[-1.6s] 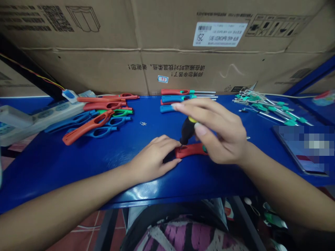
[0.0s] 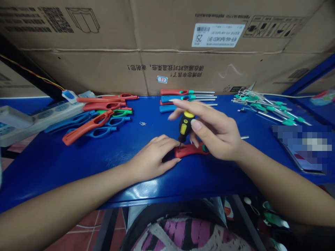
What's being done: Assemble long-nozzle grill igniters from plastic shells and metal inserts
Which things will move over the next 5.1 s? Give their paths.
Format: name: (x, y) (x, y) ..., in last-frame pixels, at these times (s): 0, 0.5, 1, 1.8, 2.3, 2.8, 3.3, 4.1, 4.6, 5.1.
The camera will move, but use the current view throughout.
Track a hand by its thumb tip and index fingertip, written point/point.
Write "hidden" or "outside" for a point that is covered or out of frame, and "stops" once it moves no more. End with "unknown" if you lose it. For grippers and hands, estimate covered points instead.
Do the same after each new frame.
black and yellow screwdriver: (185, 126) (194, 127) (186, 128) (187, 134) (190, 135) (270, 73) (253, 97) (239, 112) (237, 114) (237, 114)
assembled red igniter: (198, 150) (198, 150) (198, 150) (198, 149) (189, 151) (197, 145) (185, 111) (185, 103) stops
red shell cover half: (104, 106) (104, 106) (104, 106) (104, 106) (104, 106) (104, 106) (104, 106) (104, 106) (104, 106) (111, 100)
left hand: (180, 160)/(183, 148) (180, 160)/(184, 148) (180, 160)/(182, 150) (182, 160)/(184, 149) (183, 160)/(182, 152) (177, 155)/(179, 140) (165, 115)/(164, 113) (169, 106)/(168, 102) (146, 105)/(143, 100) (117, 108)/(111, 112)
right hand: (193, 128)/(172, 109) (185, 137)/(178, 119) (192, 129)/(173, 117) (192, 132)/(172, 129) (180, 139)/(171, 125) (236, 87)/(236, 80) (239, 103)/(235, 99) (230, 122)/(227, 117) (228, 109)/(231, 104) (222, 104)/(223, 103)

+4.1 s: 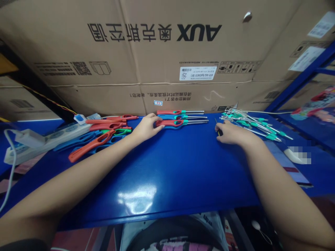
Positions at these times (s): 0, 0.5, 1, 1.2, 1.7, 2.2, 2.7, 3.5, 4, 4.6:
red shell cover half: (107, 126) (107, 126) (118, 125) (118, 125) (164, 145) (166, 152) (164, 155) (167, 154) (169, 151) (169, 151)
red shell base half: hidden hidden hidden hidden (165, 148) (167, 154) (164, 158) (167, 158) (175, 162) (172, 166)
left hand: (164, 125)/(163, 122) (144, 125)/(142, 121) (119, 128)/(114, 132) (117, 124)/(114, 128) (170, 151)/(167, 151) (165, 163)/(167, 146) (156, 166)/(164, 151) (159, 162)/(162, 149) (160, 160)/(162, 145) (165, 170)/(167, 159)
right hand: (218, 138)/(216, 133) (215, 127)/(218, 122) (208, 122)/(210, 122) (208, 122)/(208, 125) (182, 151)/(178, 144) (185, 157)/(180, 153) (179, 157)/(178, 157) (183, 158)/(185, 159) (187, 152)/(192, 156) (184, 161)/(183, 157)

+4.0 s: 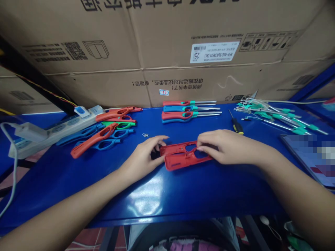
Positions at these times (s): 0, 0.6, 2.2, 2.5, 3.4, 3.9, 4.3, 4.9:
red shell cover half: (179, 148) (179, 148) (173, 144) stops
red shell base half: (186, 160) (183, 164) (175, 159) (172, 158) (175, 161) stops
metal nozzle with wires: hidden hidden (265, 100) (223, 108) (179, 153) (183, 154) (182, 158) (195, 158)
left hand: (168, 156)/(169, 140) (174, 168)/(176, 156) (159, 164)/(160, 158) (159, 163)/(158, 153) (170, 158)/(175, 152) (170, 158)/(175, 156) (173, 164)/(178, 161) (178, 169)/(182, 149)
right hand: (200, 149)/(204, 153) (196, 158)/(194, 154) (263, 104)/(261, 102) (223, 112)/(221, 110) (182, 157)/(176, 156) (183, 158)/(178, 157) (183, 160)/(183, 161) (187, 163)/(205, 166)

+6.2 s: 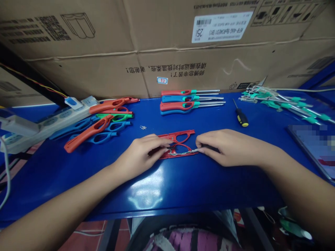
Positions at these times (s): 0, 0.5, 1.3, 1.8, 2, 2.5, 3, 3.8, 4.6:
red shell base half: (175, 153) (174, 153) (176, 153) (176, 154) (174, 155) (176, 158) (175, 160) (177, 154) (176, 154)
metal nozzle with wires: (197, 151) (193, 152) (199, 153) (201, 152) (201, 152) (189, 157) (183, 159) (188, 156) (186, 157)
left hand: (167, 151)/(174, 145) (167, 150)/(175, 145) (168, 160)/(176, 144) (164, 162)/(178, 147) (170, 162)/(178, 148) (171, 165)/(185, 154) (171, 165)/(182, 155) (167, 164)/(178, 158) (171, 164)/(179, 159)
right hand: (201, 150)/(206, 154) (208, 151)/(199, 156) (204, 151)/(204, 156) (202, 153)/(206, 155) (197, 157)/(203, 153) (190, 160)/(190, 158) (190, 161)/(184, 161) (192, 159)/(191, 158) (192, 157)/(190, 158)

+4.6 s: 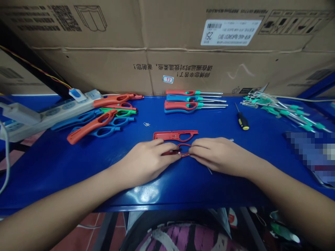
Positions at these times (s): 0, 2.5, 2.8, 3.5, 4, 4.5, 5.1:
red shell base half: (180, 151) (181, 150) (182, 150) (176, 152) (174, 154) stops
metal nozzle with wires: (188, 155) (215, 149) (217, 153) (200, 152) (232, 140) (227, 138) (225, 137)
green plastic trigger: hidden (261, 113) (217, 122) (188, 147) (183, 150) stops
left hand: (173, 161)/(182, 156) (171, 160)/(179, 155) (171, 157)/(180, 154) (173, 156)/(181, 150) stops
right hand: (195, 156)/(192, 156) (253, 110)/(269, 114) (223, 125)/(222, 126) (197, 149)/(195, 149) (191, 151)/(190, 152) stops

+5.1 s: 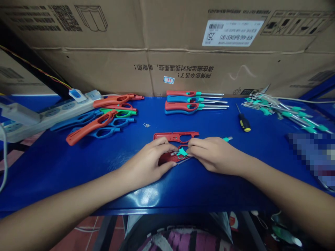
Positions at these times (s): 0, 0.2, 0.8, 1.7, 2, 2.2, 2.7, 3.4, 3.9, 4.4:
red shell base half: (173, 158) (173, 157) (179, 153) (180, 152) (181, 153) (181, 154) stops
metal nozzle with wires: (227, 139) (227, 140) (207, 151) (214, 150) (216, 151) (217, 152) (221, 153) (243, 151) hidden hidden
clear gas cartridge: hidden hidden hidden hidden hidden hidden (259, 105) (190, 155) (185, 143) (187, 145)
left hand: (175, 161)/(179, 153) (175, 161)/(181, 151) (170, 161)/(185, 153) (166, 159)/(184, 150) (172, 159)/(185, 149) (172, 159)/(184, 150) (172, 160)/(187, 148) (180, 158)/(184, 149) (176, 150)/(181, 145) (177, 155)/(181, 148)
right hand: (194, 153)/(190, 155) (194, 154)/(190, 155) (197, 150)/(192, 146) (260, 112)/(265, 108) (264, 116)/(264, 111) (258, 113)/(261, 112) (254, 106)/(254, 106) (186, 161)/(180, 150) (195, 144)/(196, 146) (195, 146)/(191, 143)

